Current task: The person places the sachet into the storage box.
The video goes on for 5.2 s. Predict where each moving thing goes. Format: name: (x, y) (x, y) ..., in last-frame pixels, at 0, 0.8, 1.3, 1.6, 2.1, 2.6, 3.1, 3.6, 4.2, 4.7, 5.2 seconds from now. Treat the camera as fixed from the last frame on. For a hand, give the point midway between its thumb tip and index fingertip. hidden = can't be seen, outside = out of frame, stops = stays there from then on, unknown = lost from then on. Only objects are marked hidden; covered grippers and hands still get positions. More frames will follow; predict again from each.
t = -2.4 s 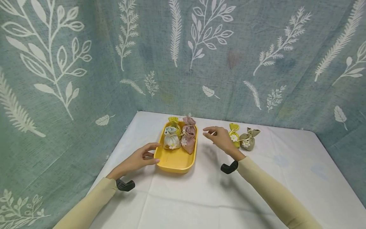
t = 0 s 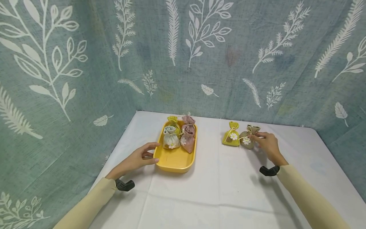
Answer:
gray-brown sachet with white flower: (248, 139) (250, 135) (243, 136) (236, 137) (229, 140) (215, 140) (198, 142) (178, 151) (169, 153) stops
right hand: (244, 134) (245, 130) (238, 133) (232, 135) (222, 138) (209, 139) (193, 142) (175, 150) (165, 146) (188, 138) (213, 136)

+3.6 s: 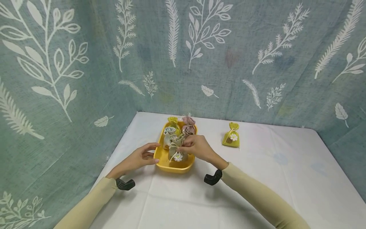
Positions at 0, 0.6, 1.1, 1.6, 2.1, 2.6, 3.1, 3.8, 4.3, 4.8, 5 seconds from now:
gray-brown sachet with white flower: (178, 151) (169, 154) stops
yellow sachet with white flower: (232, 137) (232, 137) (232, 137) (232, 137) (232, 137) (232, 137) (232, 138) (232, 140) (225, 143) (211, 147) (206, 147)
right hand: (175, 151) (165, 147) (188, 139) (213, 136) (226, 132) (228, 132) (225, 131) (223, 134) (217, 136) (205, 138) (202, 138)

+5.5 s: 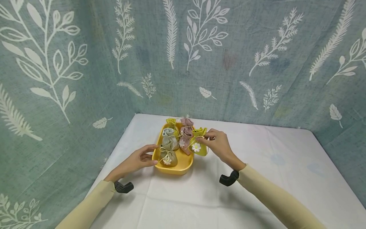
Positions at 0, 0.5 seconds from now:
yellow sachet with white flower: (198, 144) (188, 146)
right hand: (191, 139) (180, 142)

